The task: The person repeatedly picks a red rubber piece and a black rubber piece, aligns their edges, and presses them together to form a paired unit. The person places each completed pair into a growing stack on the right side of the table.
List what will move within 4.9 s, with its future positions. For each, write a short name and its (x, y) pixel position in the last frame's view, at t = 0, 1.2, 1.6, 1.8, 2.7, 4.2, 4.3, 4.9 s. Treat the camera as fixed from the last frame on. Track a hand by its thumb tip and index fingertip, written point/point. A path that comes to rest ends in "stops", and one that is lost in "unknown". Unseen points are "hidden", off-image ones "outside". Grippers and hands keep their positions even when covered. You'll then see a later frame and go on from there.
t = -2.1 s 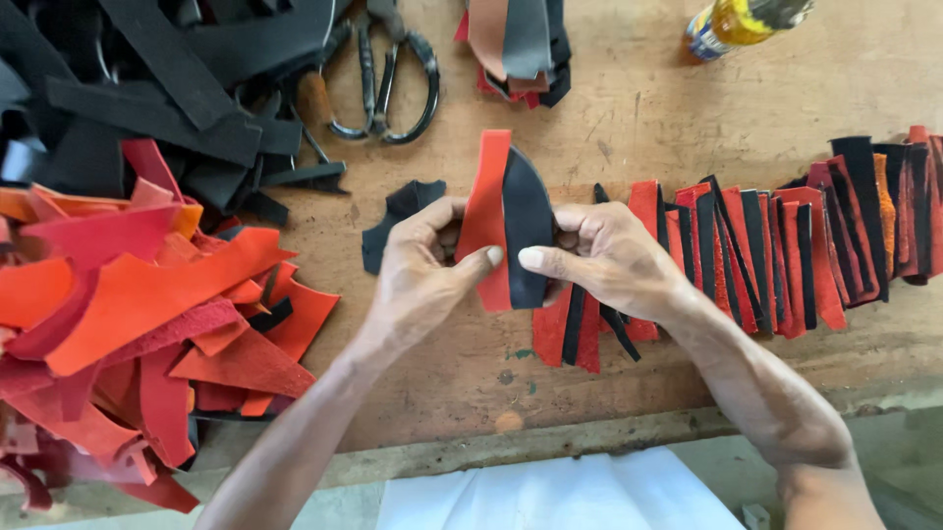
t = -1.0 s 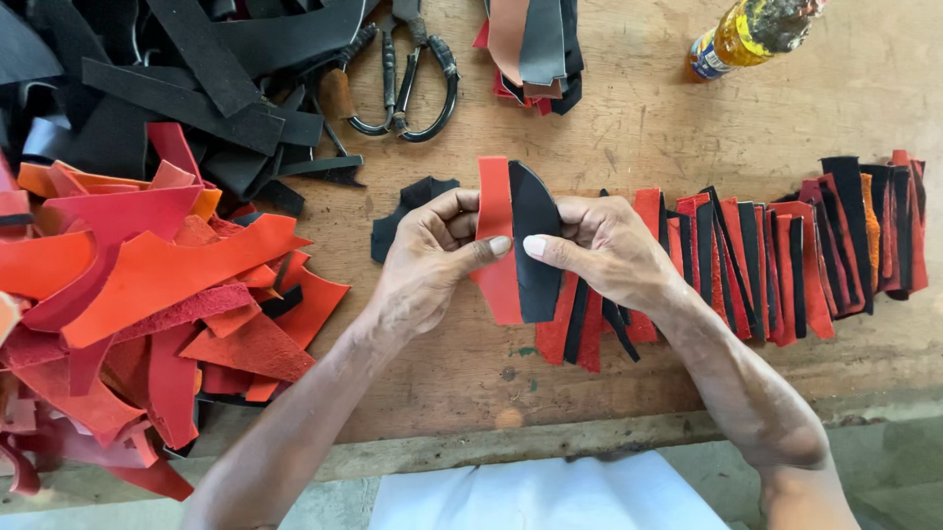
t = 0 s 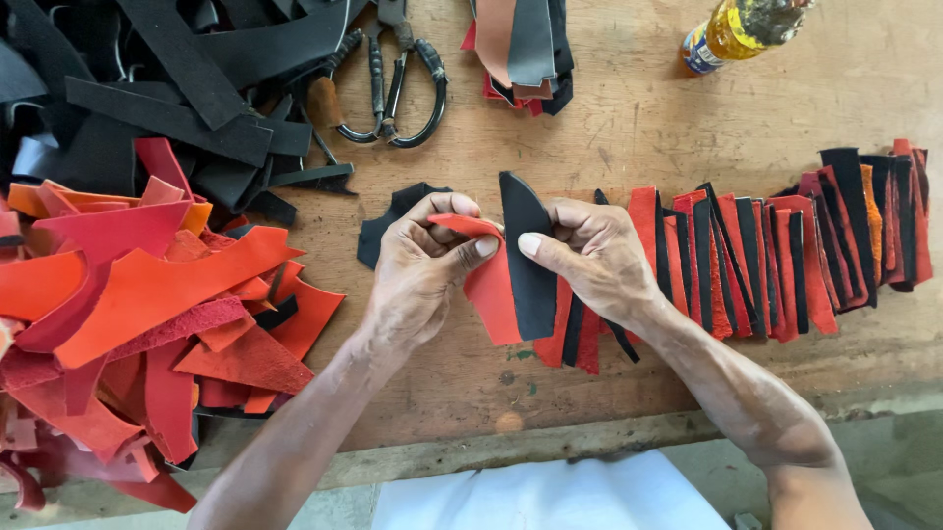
red rubber piece: (488, 277) (487, 264) (491, 276) (485, 272) (482, 271) (495, 295) (494, 294) (487, 294)
curved black rubber piece: (530, 261) (526, 265) (530, 277) (520, 278) (519, 277) (536, 295) (536, 294) (525, 297)
left hand: (487, 240)/(474, 211) (488, 244)/(473, 218) (497, 259)/(490, 220) (501, 244)/(501, 221) (500, 240)/(501, 216) (487, 233)/(497, 221) (485, 233)/(492, 222) (493, 238)/(497, 219)
right hand: (527, 245)/(513, 227) (517, 248)/(518, 246) (527, 260)/(516, 250) (531, 251)/(524, 234) (522, 240)/(517, 228) stops

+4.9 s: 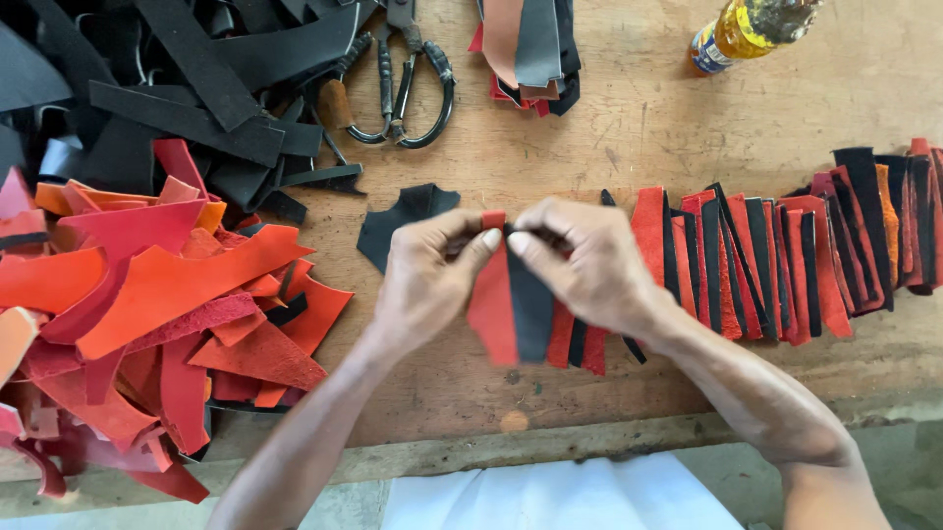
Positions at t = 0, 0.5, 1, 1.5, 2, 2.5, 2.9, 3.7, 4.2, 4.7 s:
red rubber piece: (492, 294) (508, 297) (513, 298) (455, 303) (547, 1) (486, 18) stops
curved black rubber piece: (530, 297) (551, 295) (550, 300) (494, 297) outside (531, 10) stops
narrow red rubber piece: (560, 336) (560, 336) (560, 336) (560, 336) (560, 336) (560, 336) (595, 310) (595, 311) (542, 232) (516, 290)
tapered black rubber piece: (578, 342) (578, 342) (578, 342) (578, 342) (578, 342) (578, 342) (639, 310) (628, 315) (574, 260) (540, 296)
angular black rubber scrap: (395, 219) (395, 219) (395, 219) (395, 219) (395, 219) (395, 219) (395, 219) (395, 219) (395, 219) (349, 184)
curved dark red rubber piece: (595, 347) (595, 347) (595, 347) (595, 347) (595, 347) (595, 347) (595, 347) (668, 314) (645, 300) (600, 306)
left hand: (496, 238)/(501, 219) (497, 244)/(505, 233) (505, 243)/(515, 235) (477, 234)/(470, 257) (452, 191)/(461, 166) (546, 262)/(533, 197) (577, 264)/(604, 221) (581, 264)/(602, 247) (540, 334)/(572, 315) (462, 251)/(462, 205)
right hand: (518, 237)/(522, 229) (525, 235)/(520, 244) (523, 239)/(527, 238) (525, 281)/(504, 247) outside (604, 197)/(609, 143) (612, 262)/(623, 211) (616, 257)/(632, 231) (615, 262)/(630, 223) (617, 256)/(611, 217)

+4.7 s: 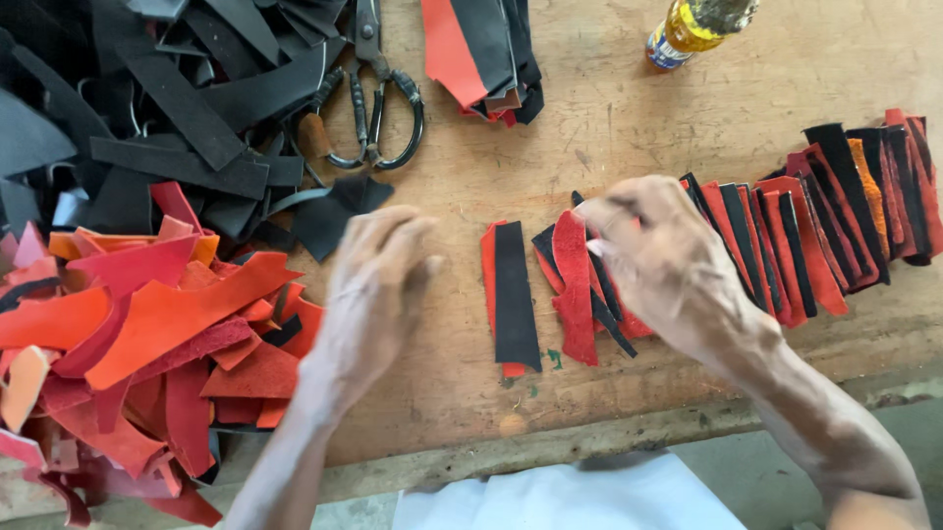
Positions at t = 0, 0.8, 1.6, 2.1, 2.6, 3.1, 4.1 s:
narrow red rubber piece: (491, 294) (426, 225) (455, 260) (444, 256) (439, 246) (426, 196) (446, 201)
tapered black rubber piece: (513, 299) (456, 443) (498, 237) (498, 230) (512, 198) (508, 157) (496, 174)
left hand: (437, 263)/(433, 220) (435, 207)/(440, 188) (453, 231)/(465, 217) (436, 218)/(445, 198) (444, 232)/(455, 204) (450, 238)/(447, 198) (480, 264)/(464, 199)
right hand: (583, 255)/(571, 219) (524, 414)/(482, 392) (500, 224)/(495, 187) (508, 238)/(516, 165) (527, 245)/(516, 159) (512, 246)/(506, 178) (504, 251)/(500, 203)

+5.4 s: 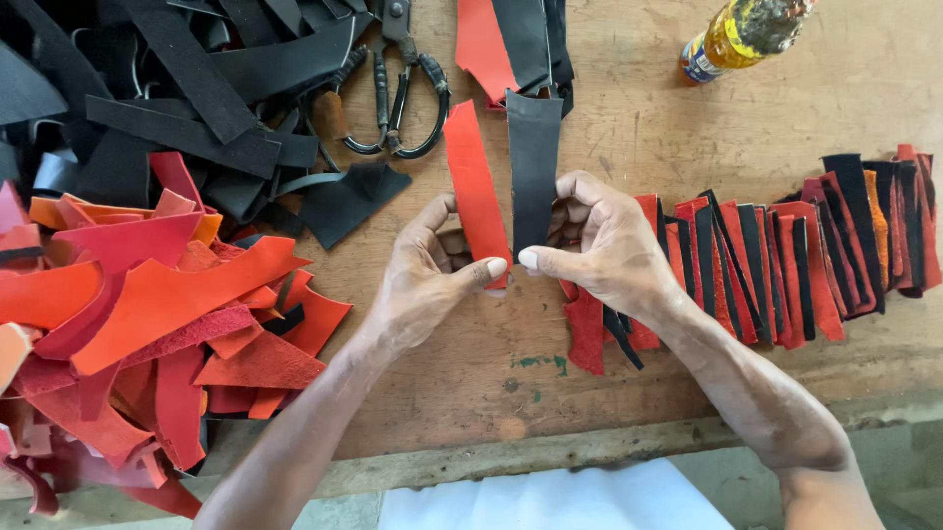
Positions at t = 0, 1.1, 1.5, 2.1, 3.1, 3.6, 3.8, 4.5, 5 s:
narrow red rubber piece: (476, 194) (491, 203) (496, 220) (486, 222) (479, 241) (485, 234) (487, 235) (488, 247) (483, 250)
tapered black rubber piece: (533, 174) (535, 205) (535, 214) (537, 203) (542, 209) (530, 212) (532, 216) (538, 227) (530, 230)
left hand: (503, 262)/(490, 207) (505, 263)/(500, 219) stops
right hand: (520, 260)/(527, 213) (528, 259)/(519, 230) (533, 260)/(519, 241) (531, 251)/(520, 221) (528, 251)/(520, 219) (524, 255)/(515, 222) (521, 255)/(514, 229) (522, 253)/(514, 225) (518, 253)/(509, 232)

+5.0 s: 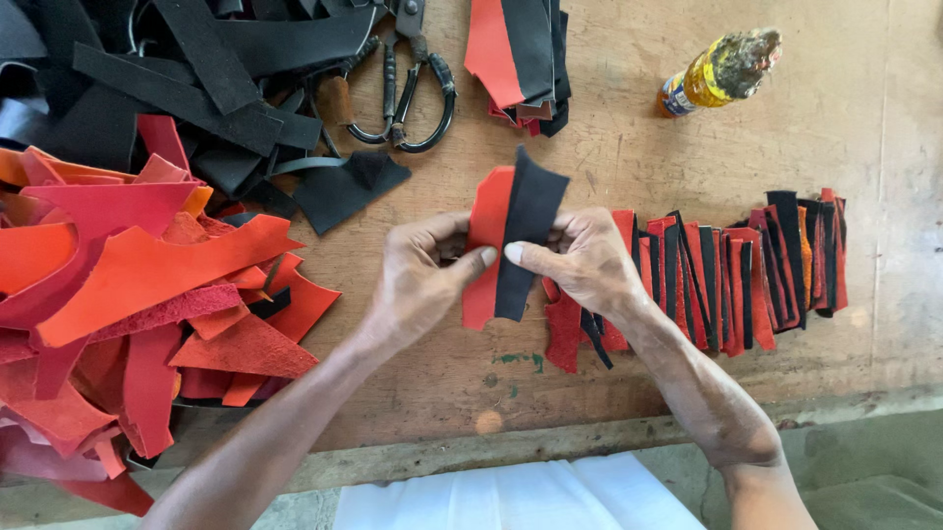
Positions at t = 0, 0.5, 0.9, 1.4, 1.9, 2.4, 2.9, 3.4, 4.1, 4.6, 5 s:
narrow red rubber piece: (485, 246) (481, 262) (478, 264) (479, 274) (483, 283) (482, 280) (498, 291) (497, 294) (500, 303) (495, 298) (492, 306)
tapered black rubber piece: (528, 231) (522, 240) (516, 246) (516, 255) (520, 268) (520, 267) (532, 277) (531, 277) (533, 286) (528, 284) (524, 292)

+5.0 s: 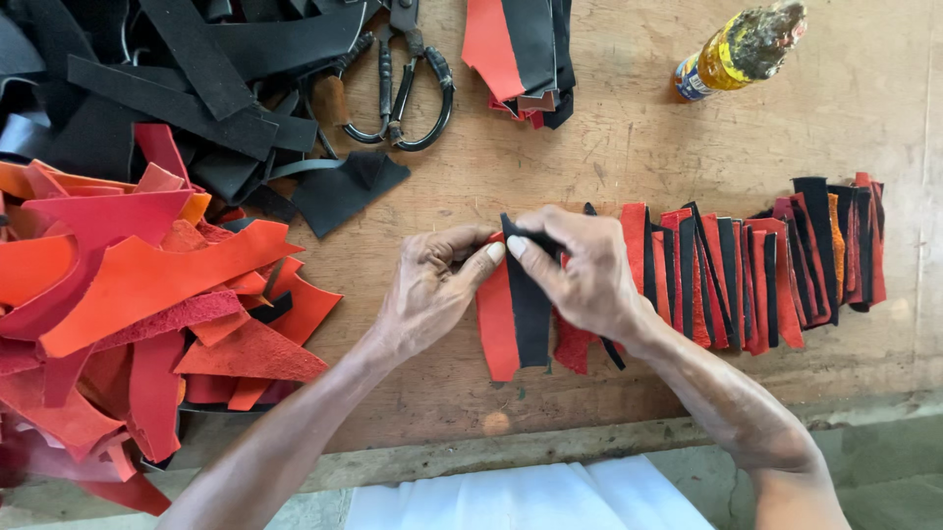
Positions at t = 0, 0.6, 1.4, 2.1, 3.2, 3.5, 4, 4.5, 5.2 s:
narrow red rubber piece: (497, 309) (477, 297) (501, 270) (501, 199) (454, 297) (601, 1) (547, 28) stops
tapered black rubber piece: (529, 294) (512, 280) (543, 255) (545, 188) (481, 251) outside (584, 22) stops
curved dark red rubber piece: (572, 336) (572, 336) (572, 336) (572, 336) (572, 336) (572, 336) (572, 336) (600, 299) (551, 250)
thin black rubber strip: (611, 350) (611, 350) (611, 350) (611, 350) (611, 350) (611, 350) (611, 350) (612, 326) (559, 236)
left hand: (501, 252)/(509, 241) (486, 241)/(486, 218) (512, 262)/(514, 246) (512, 256)/(512, 229) (427, 184)/(454, 204) (461, 210)/(478, 188) (534, 263)/(530, 231) (573, 284)/(589, 254) (514, 272)/(531, 272)
right hand: (508, 247)/(510, 230) (508, 239)/(509, 233) (542, 225)/(550, 195) (542, 245)/(533, 226) (513, 337)/(495, 290) (662, 60)/(660, 48) (634, 185)/(629, 184) (613, 285)/(620, 239) (653, 270)/(637, 245)

